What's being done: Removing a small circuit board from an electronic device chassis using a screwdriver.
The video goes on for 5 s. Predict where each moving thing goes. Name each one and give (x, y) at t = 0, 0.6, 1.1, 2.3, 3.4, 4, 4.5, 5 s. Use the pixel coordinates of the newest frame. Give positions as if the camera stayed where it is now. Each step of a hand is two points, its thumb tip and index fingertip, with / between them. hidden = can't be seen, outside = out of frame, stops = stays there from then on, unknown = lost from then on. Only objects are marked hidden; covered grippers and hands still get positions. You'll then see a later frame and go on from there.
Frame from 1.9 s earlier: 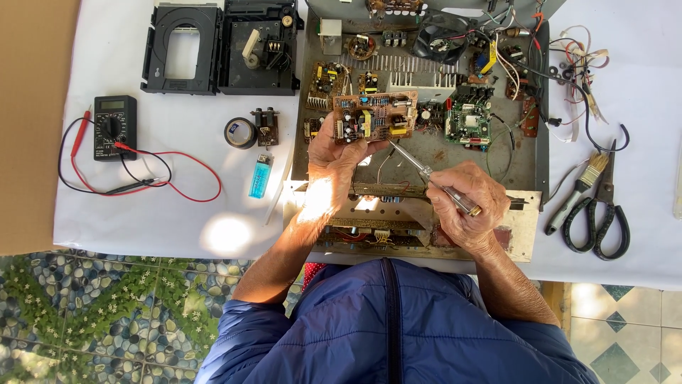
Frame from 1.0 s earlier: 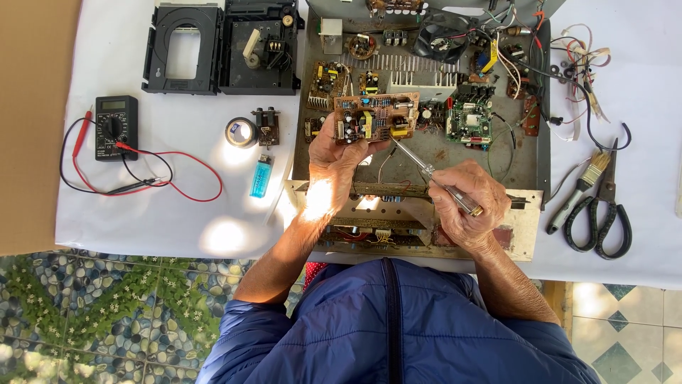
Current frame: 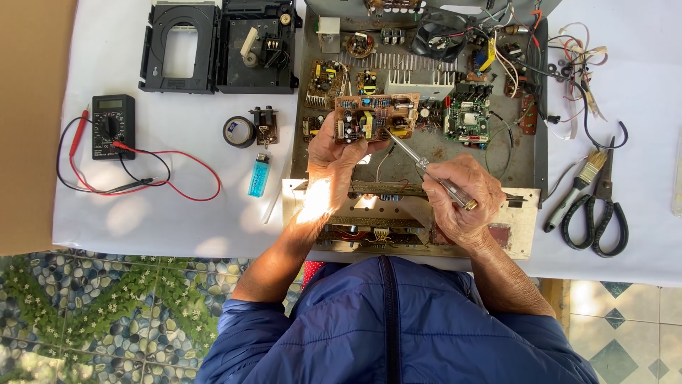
clear-handled tester screwdriver: (429, 170) (425, 169) (422, 169) (566, 160) (574, 173) (561, 174) (567, 169) (555, 173)
right hand: (417, 180)/(431, 168) (414, 180)/(424, 168) (408, 184)/(421, 168) (556, 161)/(572, 162) (570, 187)/(574, 169) (558, 197)/(561, 171) (565, 184)/(569, 166) (557, 196)/(557, 167)

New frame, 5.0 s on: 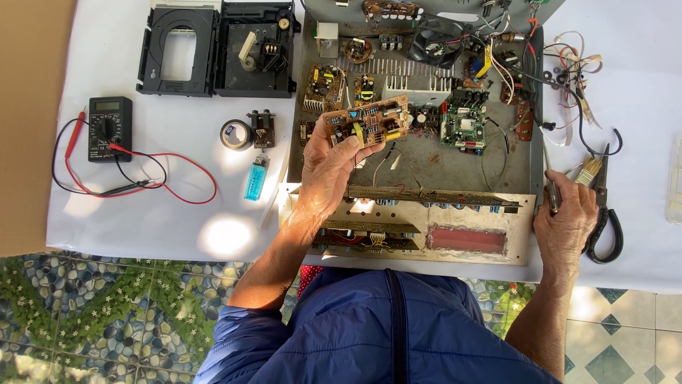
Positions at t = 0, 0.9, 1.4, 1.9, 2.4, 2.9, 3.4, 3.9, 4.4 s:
small brown circuit board: (367, 125) (368, 124) (373, 125) (376, 127) (378, 68) (403, 8) (388, 7) (382, 18) (373, 20)
clear-handled tester screwdriver: (550, 179) (605, 188) (431, 167) (424, 160) (435, 107) (475, 24) (464, 24) (459, 26) (452, 28)
left hand: (356, 141)/(351, 117) (355, 139)/(345, 116) (363, 138)/(355, 112) (366, 135)/(363, 118) (371, 81)/(373, 57) (385, 23)/outside (372, 22)/outside (368, 25)/outside (360, 29)/outside
right hand: (551, 202)/(551, 174) (605, 196)/(614, 192) (436, 175)/(447, 164) (425, 173)/(437, 161) (435, 124)/(442, 102) (477, 33)/(489, 16) (464, 36)/(475, 17) (460, 27)/(461, 15) (453, 35)/(457, 25)

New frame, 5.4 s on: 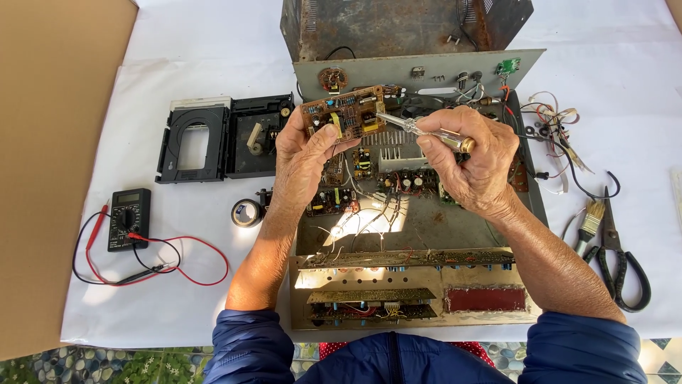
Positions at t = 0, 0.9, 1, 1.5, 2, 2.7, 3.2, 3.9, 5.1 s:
clear-handled tester screwdriver: (424, 130) (411, 147) (409, 146) (424, 135) (406, 148) (407, 147) (403, 143) (408, 150) (569, 197)
left hand: (336, 127)/(330, 99) (340, 129)/(337, 101) (338, 129)/(336, 101) (340, 127)/(338, 102) (329, 121)/(328, 114) (332, 124)/(331, 118) (335, 124)/(334, 116) (329, 120)/(327, 103) (321, 119)/(322, 110)
right hand: (426, 134)/(428, 126) (397, 159)/(406, 149) (399, 156)/(405, 146) (420, 141)/(426, 133) (406, 154)/(405, 158) (407, 154)/(406, 156) (407, 151)/(403, 153) (410, 159)/(405, 159) (561, 203)/(575, 199)

